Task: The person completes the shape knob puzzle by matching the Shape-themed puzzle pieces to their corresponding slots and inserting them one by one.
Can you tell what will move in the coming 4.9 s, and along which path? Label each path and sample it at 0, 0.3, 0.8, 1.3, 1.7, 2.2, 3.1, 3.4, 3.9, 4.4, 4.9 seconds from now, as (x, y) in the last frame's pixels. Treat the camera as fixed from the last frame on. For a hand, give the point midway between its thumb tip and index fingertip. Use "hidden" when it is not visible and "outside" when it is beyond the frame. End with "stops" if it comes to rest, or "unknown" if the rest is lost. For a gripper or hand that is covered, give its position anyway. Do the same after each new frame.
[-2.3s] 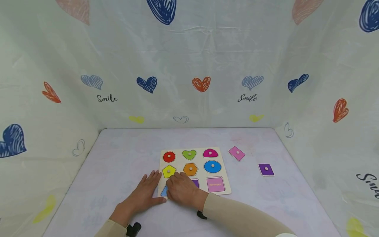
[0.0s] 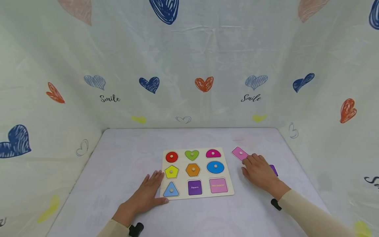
purple square puzzle piece: (272, 170) (271, 170) (270, 170) (270, 169) (270, 169) (266, 167) (245, 163) (235, 163) (216, 168) (203, 177) (197, 183)
right hand: (243, 168) (263, 168) (273, 171) (273, 170) (272, 171) (270, 168) (248, 164) (237, 164) (217, 169) (204, 177) (197, 182)

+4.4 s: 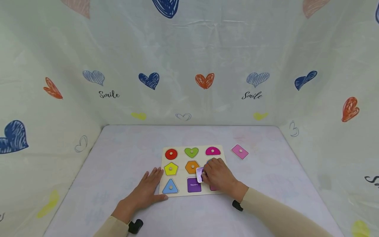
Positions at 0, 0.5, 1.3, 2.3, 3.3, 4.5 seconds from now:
purple square puzzle piece: (203, 174) (197, 181) (194, 184) stops
right hand: (204, 174) (197, 180) (193, 183) (193, 184) (192, 184) (221, 159)

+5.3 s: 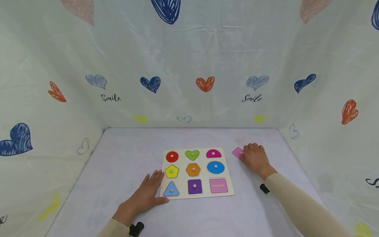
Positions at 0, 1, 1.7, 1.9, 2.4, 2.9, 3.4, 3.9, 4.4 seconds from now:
pink rectangle puzzle piece: (240, 153) (240, 155) (239, 154) (238, 154) (233, 158) (227, 167) (221, 179) (219, 184) (218, 185)
right hand: (244, 156) (242, 156) (241, 155) (239, 156) (235, 160) (228, 168) (222, 180) (220, 185) (219, 186)

